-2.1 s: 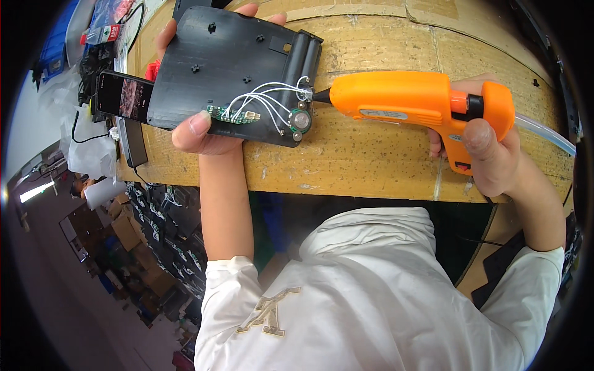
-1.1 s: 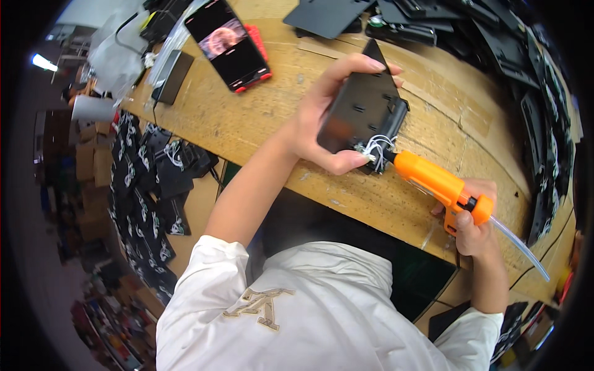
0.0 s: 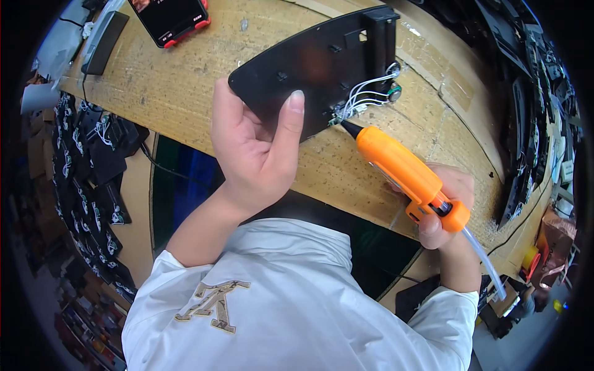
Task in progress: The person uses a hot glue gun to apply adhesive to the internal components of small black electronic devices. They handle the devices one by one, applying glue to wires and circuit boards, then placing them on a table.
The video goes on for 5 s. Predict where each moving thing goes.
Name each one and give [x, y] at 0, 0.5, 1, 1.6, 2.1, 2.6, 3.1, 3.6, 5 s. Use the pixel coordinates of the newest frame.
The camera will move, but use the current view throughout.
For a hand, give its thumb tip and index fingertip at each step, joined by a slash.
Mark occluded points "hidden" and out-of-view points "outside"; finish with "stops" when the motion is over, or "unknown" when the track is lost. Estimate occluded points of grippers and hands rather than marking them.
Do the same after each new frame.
orange hot glue gun: [408, 174] [397, 185] [396, 190] [396, 179] [475, 104] [477, 111] [467, 110] [470, 120] [411, 179]
black plastic panel with wires: [316, 74] [314, 73] [313, 70] [306, 67] [77, 205] hidden hidden hidden hidden
black plastic panel with wires: outside outside outside outside outside outside outside outside [303, 92]
left hand: [300, 101]/[278, 72] [303, 101]/[277, 77] [298, 94]/[275, 67] [287, 83]/[264, 65] [74, 216]/[70, 211] [37, 217]/[37, 226] outside [240, 30]/[240, 6] [271, 116]/[260, 95]
right hand: [411, 231]/[411, 186] [374, 246]/[409, 196] [374, 246]/[413, 202] [395, 215]/[419, 189] [498, 119]/[473, 103] [493, 119]/[472, 106] [481, 120]/[461, 99] [483, 135]/[463, 112] [406, 225]/[417, 192]

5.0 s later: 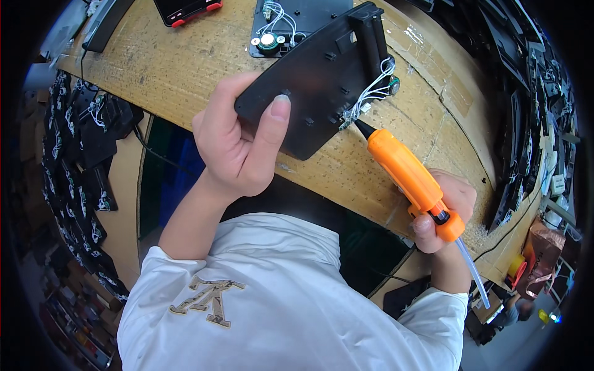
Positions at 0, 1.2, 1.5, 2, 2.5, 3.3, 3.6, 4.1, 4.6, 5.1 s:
orange hot glue gun: [411, 178] [396, 181] [455, 148] [423, 158] [411, 174] [423, 157] [427, 157] [448, 141] [452, 135] [454, 129]
black plastic panel with wires: [314, 82] [319, 76] [318, 67] [313, 64] [313, 72] [298, 80] [299, 79] [115, 129] [50, 271] hidden
black plastic panel with wires: [295, 22] [295, 22] [295, 22] [295, 22] [295, 22] [295, 22] [295, 22] [295, 22] [295, 22] [289, 4]
left hand: [281, 102]/[270, 81] [283, 92]/[265, 67] [305, 96]/[255, 28] [284, 19]/[288, 3] [288, 13]/[291, 4] [255, 27]/[259, 15] [260, 28]/[262, 16] [75, 126]/[71, 107] [58, 235]/[60, 244] [333, 85]/[326, 24]
right hand: [405, 222]/[415, 191] [386, 217]/[414, 204] [470, 174]/[436, 151] [443, 186]/[408, 160] [422, 208]/[412, 191] [457, 187]/[410, 157] [446, 184]/[414, 162] [467, 146]/[447, 141] [468, 130]/[445, 127] [477, 136]/[444, 138]

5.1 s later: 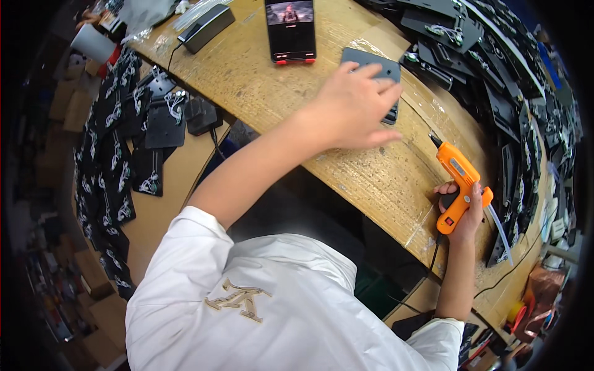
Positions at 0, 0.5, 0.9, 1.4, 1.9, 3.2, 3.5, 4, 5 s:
orange hot glue gun: [460, 179] [472, 186] [476, 187] [428, 211] [425, 213] [423, 214] [420, 212] [416, 213] [419, 204]
black plastic panel with wires: [373, 82] [397, 137] [411, 134] [392, 128] [384, 132] [385, 136] [387, 135] [381, 120] [373, 117]
left hand: [387, 140]/[389, 99] [378, 151]/[376, 104] [405, 139]/[400, 117] [393, 140]/[389, 132] [385, 135]/[387, 124] [385, 132]/[385, 126] [387, 132]/[385, 126] [382, 125]/[377, 121] [367, 162]/[364, 122]
right hand: [476, 183]/[453, 186] [489, 190]/[463, 189] [496, 195]/[468, 190] [455, 238]/[424, 219] [446, 242]/[425, 229] [425, 262]/[424, 224] [422, 256]/[422, 225] [413, 253]/[421, 226] [427, 231]/[425, 224]

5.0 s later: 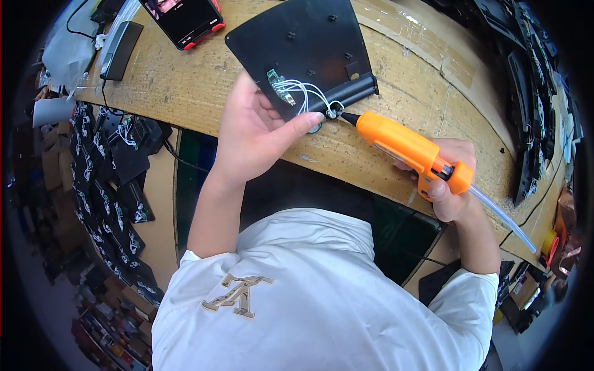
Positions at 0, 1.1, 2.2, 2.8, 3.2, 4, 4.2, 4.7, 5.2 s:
orange hot glue gun: [408, 150] [407, 145] [416, 142] [419, 135] [400, 153] [462, 123] [433, 151] [419, 156] [413, 163]
black plastic panel with wires: [304, 58] [311, 68] [309, 63] [303, 61] [300, 55] [304, 50] [308, 68] [306, 83] [293, 69]
left hand: [316, 117]/[294, 69] [313, 98]/[295, 52] [314, 96]/[291, 53] [313, 96]/[291, 52] [308, 87]/[278, 48] [286, 69]/[311, 60] [316, 111]/[317, 107] [329, 134]/[306, 95] [316, 122]/[295, 80]
right hand: [423, 192]/[424, 171] [418, 180]/[417, 169] [439, 185]/[410, 157] [430, 168]/[416, 156] [394, 185]/[432, 177] [490, 155]/[447, 118] [464, 191]/[423, 151] [446, 199]/[427, 175] [426, 222]/[421, 178]

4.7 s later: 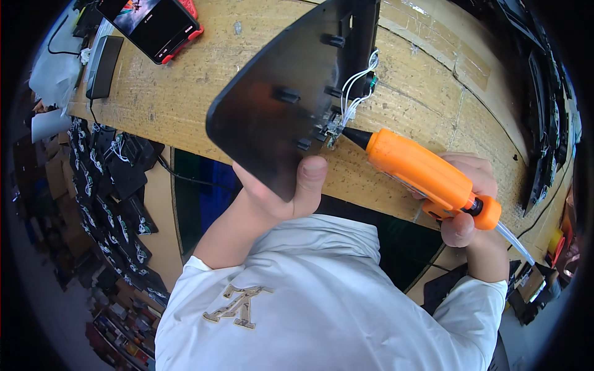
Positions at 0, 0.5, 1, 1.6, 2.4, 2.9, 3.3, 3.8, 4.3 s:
orange hot glue gun: [427, 176] [420, 184] [468, 131] [477, 102] [465, 108] [485, 95] [478, 107] [481, 98] [447, 171]
black plastic panel with wires: [295, 97] [278, 82] [183, 77] [113, 266] hidden hidden hidden hidden hidden
black plastic panel with wires: hidden hidden hidden hidden hidden hidden outside hidden [260, 175]
left hand: [325, 158]/[295, 112] [309, 144]/[282, 95] [189, 123]/[186, 86] [114, 283]/[116, 276] [133, 296]/[138, 300] unknown
right hand: [453, 234]/[435, 193] [429, 256]/[428, 198] [504, 154]/[457, 137] [512, 101]/[472, 107] [504, 107]/[457, 112] [521, 103]/[476, 105] [516, 118]/[465, 120] [516, 104]/[467, 106] [500, 195]/[436, 180]

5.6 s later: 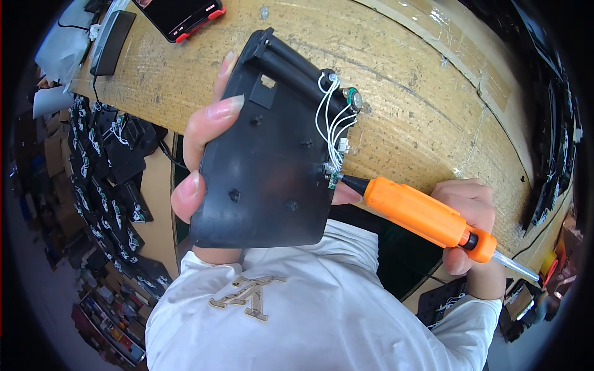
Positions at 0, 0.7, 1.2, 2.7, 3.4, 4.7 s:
orange hot glue gun: [422, 215] [475, 161] [499, 135] [415, 213] [415, 208] [417, 214]
black plastic panel with wires: [274, 148] [352, 67] [363, 74] [239, 183] [237, 186] [241, 192]
left hand: [168, 198]/[207, 104] [333, 172]/[200, 96] [319, 110]/[321, 85] [152, 121]/[215, 143] [152, 123]/[216, 146] [153, 171]/[213, 167]
right hand: [434, 284]/[436, 226] [518, 191]/[457, 171] [535, 149]/[486, 147] [424, 297]/[424, 226] [424, 280]/[419, 212] [433, 292]/[419, 215]

